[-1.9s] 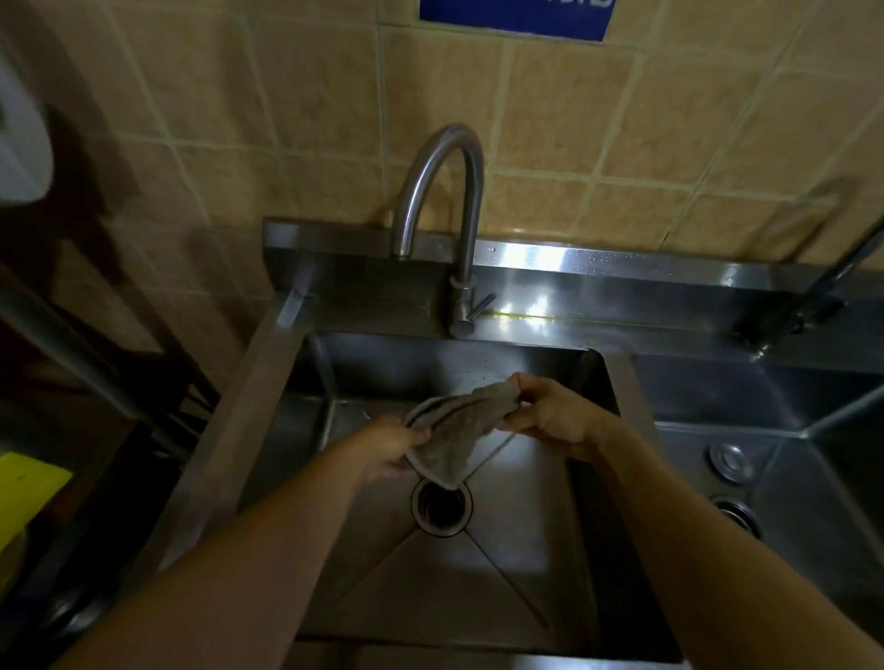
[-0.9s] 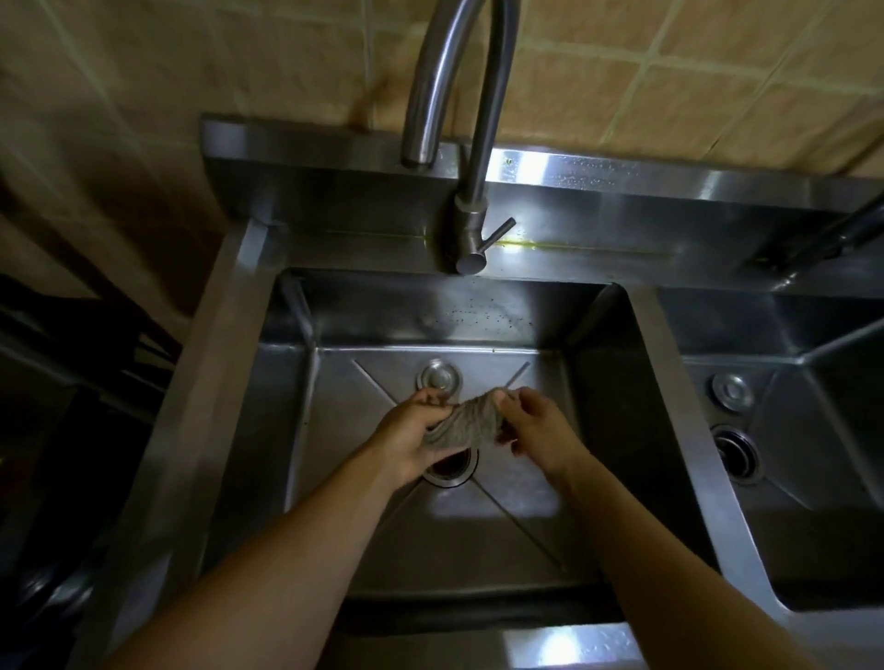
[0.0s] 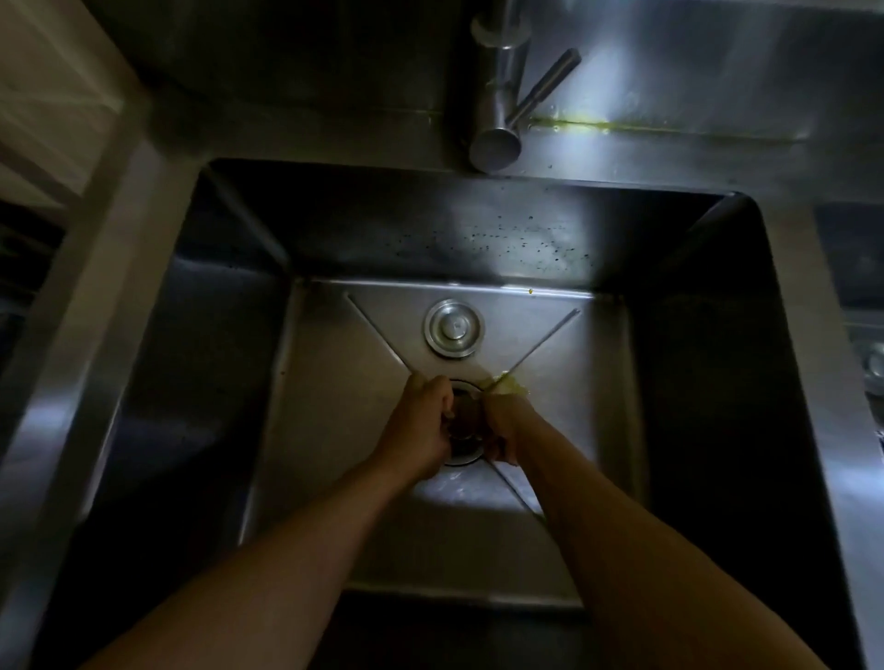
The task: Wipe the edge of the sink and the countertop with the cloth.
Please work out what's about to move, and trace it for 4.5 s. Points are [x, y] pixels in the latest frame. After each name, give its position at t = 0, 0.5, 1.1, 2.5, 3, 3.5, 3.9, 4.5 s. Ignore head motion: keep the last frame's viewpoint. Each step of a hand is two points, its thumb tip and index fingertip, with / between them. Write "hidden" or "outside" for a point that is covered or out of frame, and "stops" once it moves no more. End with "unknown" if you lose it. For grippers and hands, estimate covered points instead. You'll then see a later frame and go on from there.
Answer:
left hand: [443, 419]/[446, 412] [437, 422]/[456, 422] [463, 433]/[457, 392] [483, 450]/[468, 457] [459, 432]/[451, 398] [450, 421]/[449, 397] [454, 419]/[450, 434] [483, 442]/[479, 435]
right hand: [474, 401]/[471, 414] [469, 427]/[460, 362] [456, 382]/[443, 402] [444, 392]/[459, 408] [447, 397]/[441, 405] [449, 396]/[448, 411] [467, 395]/[442, 386] [458, 356]/[469, 395]

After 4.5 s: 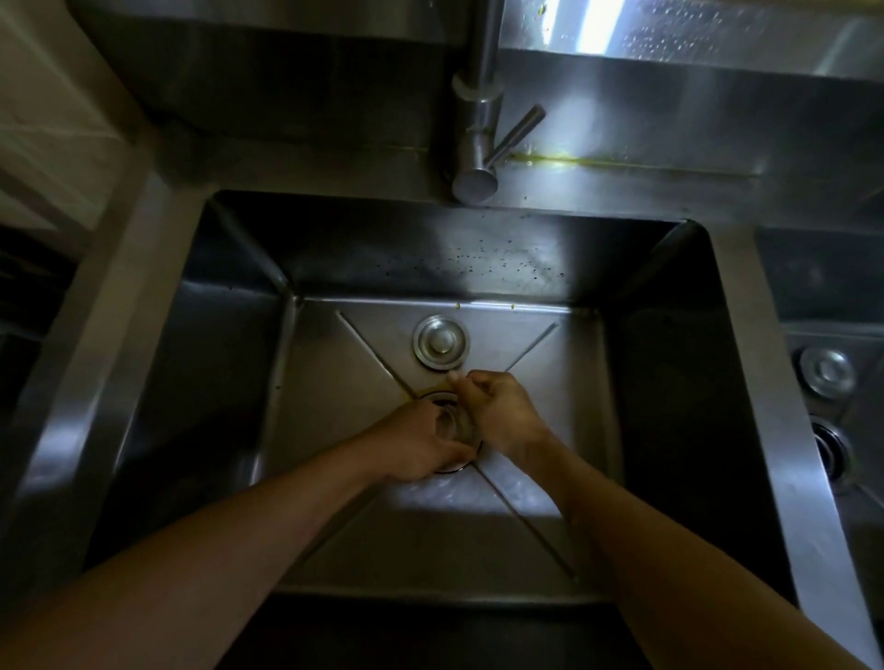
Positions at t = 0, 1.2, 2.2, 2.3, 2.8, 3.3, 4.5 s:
gray cleaning cloth: [454, 421] [441, 427] [435, 420] [446, 421] [476, 424] [501, 439] outside
left hand: [471, 448]/[466, 442] [436, 431]/[432, 411] [444, 442]/[418, 406] [448, 443]/[422, 407] [433, 427]/[421, 395] [490, 416]/[510, 375] unknown
right hand: [446, 369]/[457, 405] [446, 405]/[441, 412] [462, 395]/[449, 402] [468, 395]/[450, 413] [508, 418]/[497, 401] [534, 418]/[554, 386] outside

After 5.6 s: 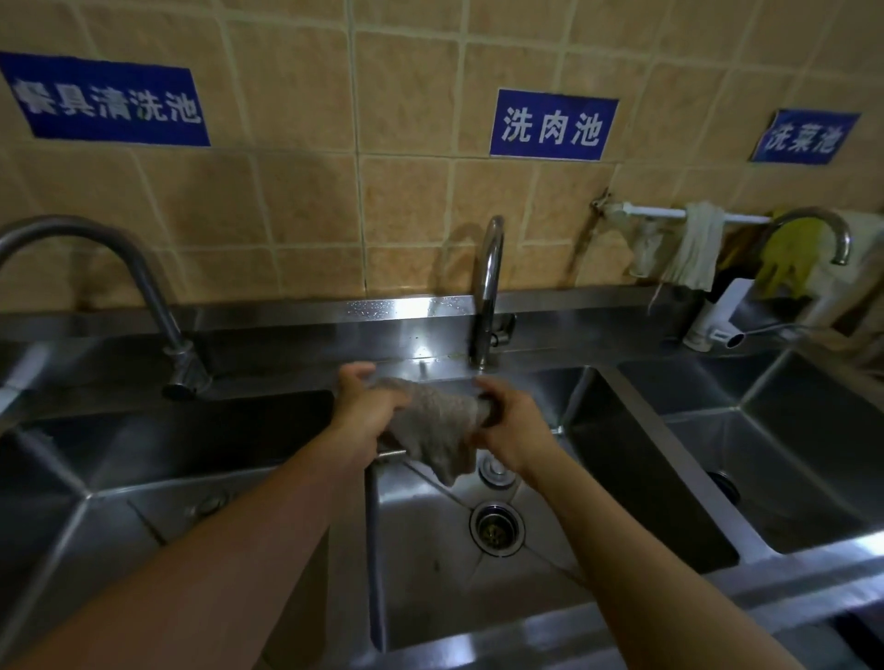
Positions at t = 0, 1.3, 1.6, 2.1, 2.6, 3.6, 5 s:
gray cleaning cloth: [438, 423] [562, 389] [542, 358] [523, 347] [563, 350] [625, 345] [616, 330]
left hand: [408, 398]/[390, 369] [524, 368]/[527, 367] [498, 376]/[496, 368] [483, 380]/[474, 369] [482, 381]/[471, 373] [529, 368]/[523, 364] [499, 377]/[492, 372]
right hand: [466, 437]/[469, 379] [567, 376]/[566, 370] [561, 333]/[553, 341] [506, 368]/[505, 354] [557, 357]/[559, 347] [617, 345]/[628, 338] [621, 334]/[622, 326]

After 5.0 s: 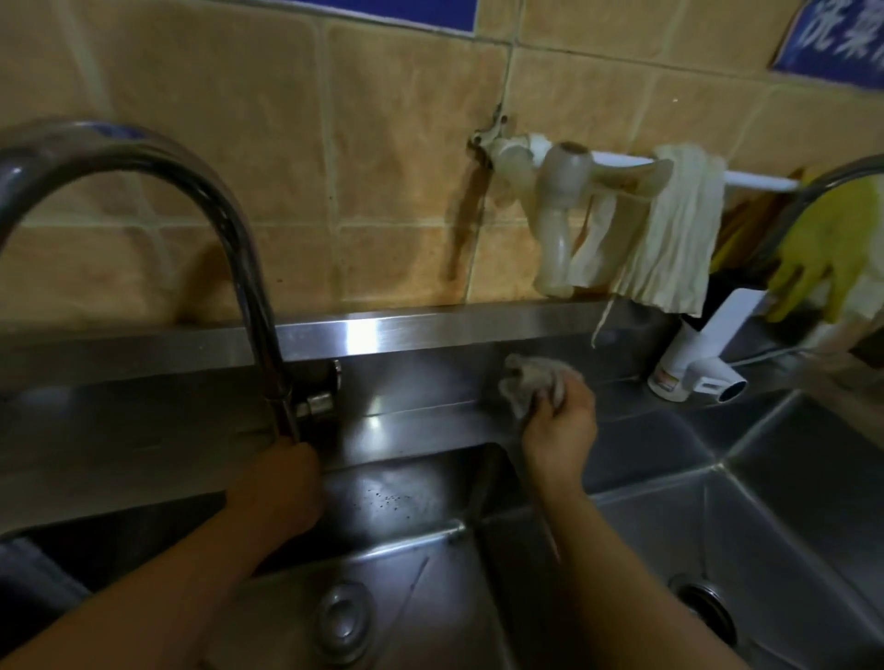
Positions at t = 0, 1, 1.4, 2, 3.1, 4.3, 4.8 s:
gray cleaning cloth: [536, 383] [448, 327] [403, 323] [389, 383] [452, 418] outside outside
left hand: [317, 483]/[314, 465] [311, 481]/[307, 465] [276, 494]/[283, 473] [284, 489]/[274, 473] [318, 501]/[328, 461] outside outside
right hand: [544, 391]/[548, 375] [421, 361]/[430, 301] [404, 377]/[373, 314] [352, 417]/[373, 380] [440, 427]/[447, 398] outside outside

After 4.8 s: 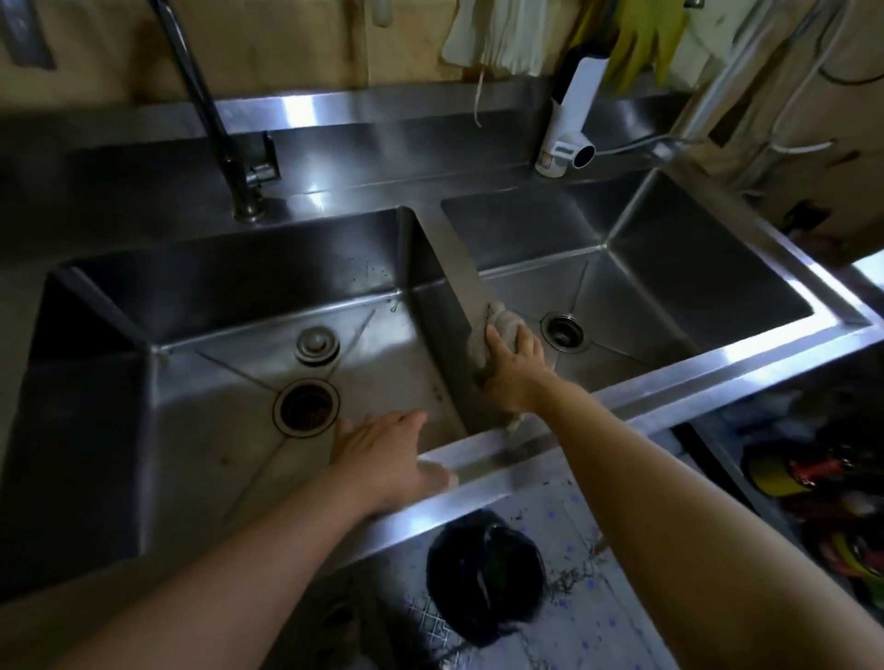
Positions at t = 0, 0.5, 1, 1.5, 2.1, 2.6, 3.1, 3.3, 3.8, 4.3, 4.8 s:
gray cleaning cloth: [500, 338] [544, 415] [549, 424] [293, 527] [303, 520] outside outside outside outside [3, 297] outside
left hand: [459, 473]/[426, 402] [442, 525]/[425, 434] [271, 608]/[234, 488] [221, 614]/[211, 521] outside outside outside outside outside outside outside
right hand: [478, 381]/[490, 320] [524, 462]/[521, 394] [552, 474]/[528, 413] [325, 566]/[278, 502] [316, 568]/[281, 487] outside outside outside outside outside outside

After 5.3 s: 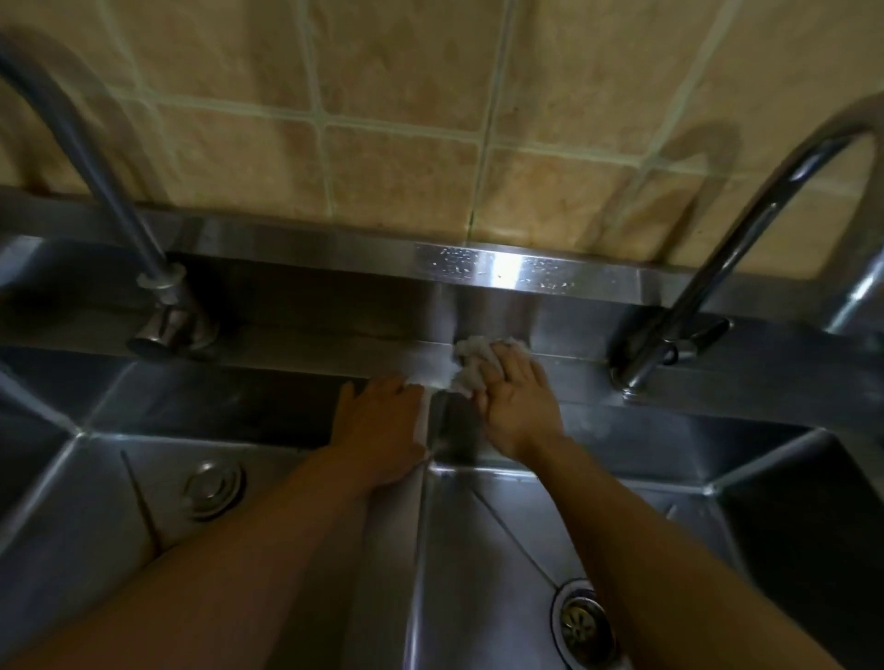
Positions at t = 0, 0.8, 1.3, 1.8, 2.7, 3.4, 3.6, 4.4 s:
gray cleaning cloth: [485, 362] [578, 372] [607, 310] [460, 258] [590, 301] [488, 319] [586, 332] [464, 322]
left hand: [430, 438]/[426, 378] [434, 445]/[424, 393] [408, 421]/[401, 369] [407, 420]/[403, 363] [378, 408]/[365, 352] [293, 403]/[310, 350] [295, 405]/[311, 351] [212, 427]/[228, 352]
right hand: [472, 384]/[475, 346] [583, 406]/[580, 349] [594, 336]/[627, 290] [424, 297]/[441, 236] [550, 317]/[598, 279] [448, 323]/[524, 311] [542, 328]/[613, 330] [444, 306]/[499, 318]

